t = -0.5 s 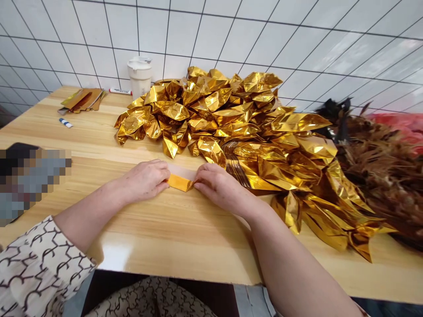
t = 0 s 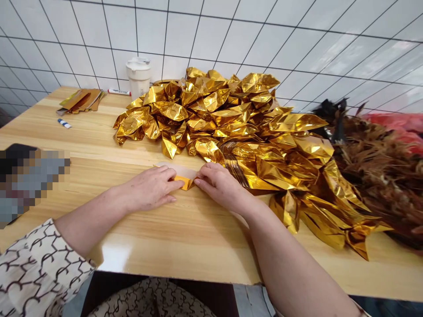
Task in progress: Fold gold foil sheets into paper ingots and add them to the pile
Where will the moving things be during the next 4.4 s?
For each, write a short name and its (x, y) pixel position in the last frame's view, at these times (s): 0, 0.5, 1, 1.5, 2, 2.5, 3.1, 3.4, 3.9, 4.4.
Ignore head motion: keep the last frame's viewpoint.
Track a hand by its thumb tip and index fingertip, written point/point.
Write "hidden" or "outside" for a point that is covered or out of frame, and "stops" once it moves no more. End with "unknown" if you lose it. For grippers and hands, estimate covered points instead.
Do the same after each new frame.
gold foil sheet: (182, 180) (182, 178) (182, 179) (179, 179) (177, 176) (176, 179) (174, 182) (176, 182) (179, 183) (181, 182)
left hand: (174, 197)/(179, 188) (180, 209)/(189, 186) (179, 210)/(188, 190) (164, 174)/(172, 177) (160, 170)/(163, 166) (158, 168)/(162, 174) (169, 189)/(168, 183) (169, 188)/(166, 185) (172, 189)/(171, 189) (173, 187)/(173, 192)
right hand: (195, 177)/(199, 186) (189, 178)/(197, 180) (193, 176)/(200, 179) (192, 176)/(194, 174) (192, 178)/(192, 175) (191, 177)/(188, 183) (182, 190)/(177, 181) (185, 190)/(183, 188) (186, 187)/(184, 189) (187, 190)/(186, 190)

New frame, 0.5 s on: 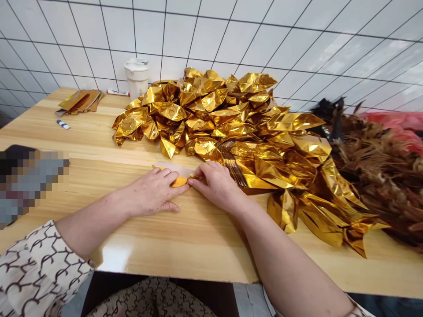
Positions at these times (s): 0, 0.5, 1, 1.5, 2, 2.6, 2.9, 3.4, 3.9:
left hand: (179, 208)/(188, 186) (178, 210)/(187, 189) (163, 174)/(171, 176) (159, 170)/(162, 166) (157, 168)/(161, 174) (168, 189)/(167, 183) (168, 187)/(165, 185) (171, 189)/(170, 188) (172, 186)/(172, 192)
right hand: (188, 177)/(195, 180) (192, 175)/(199, 178) (191, 175)/(193, 173) (190, 177)/(191, 175) (190, 177)/(187, 183) (181, 190)/(176, 180) (184, 189)/(182, 188) (185, 187)/(183, 188) (186, 189)/(185, 190)

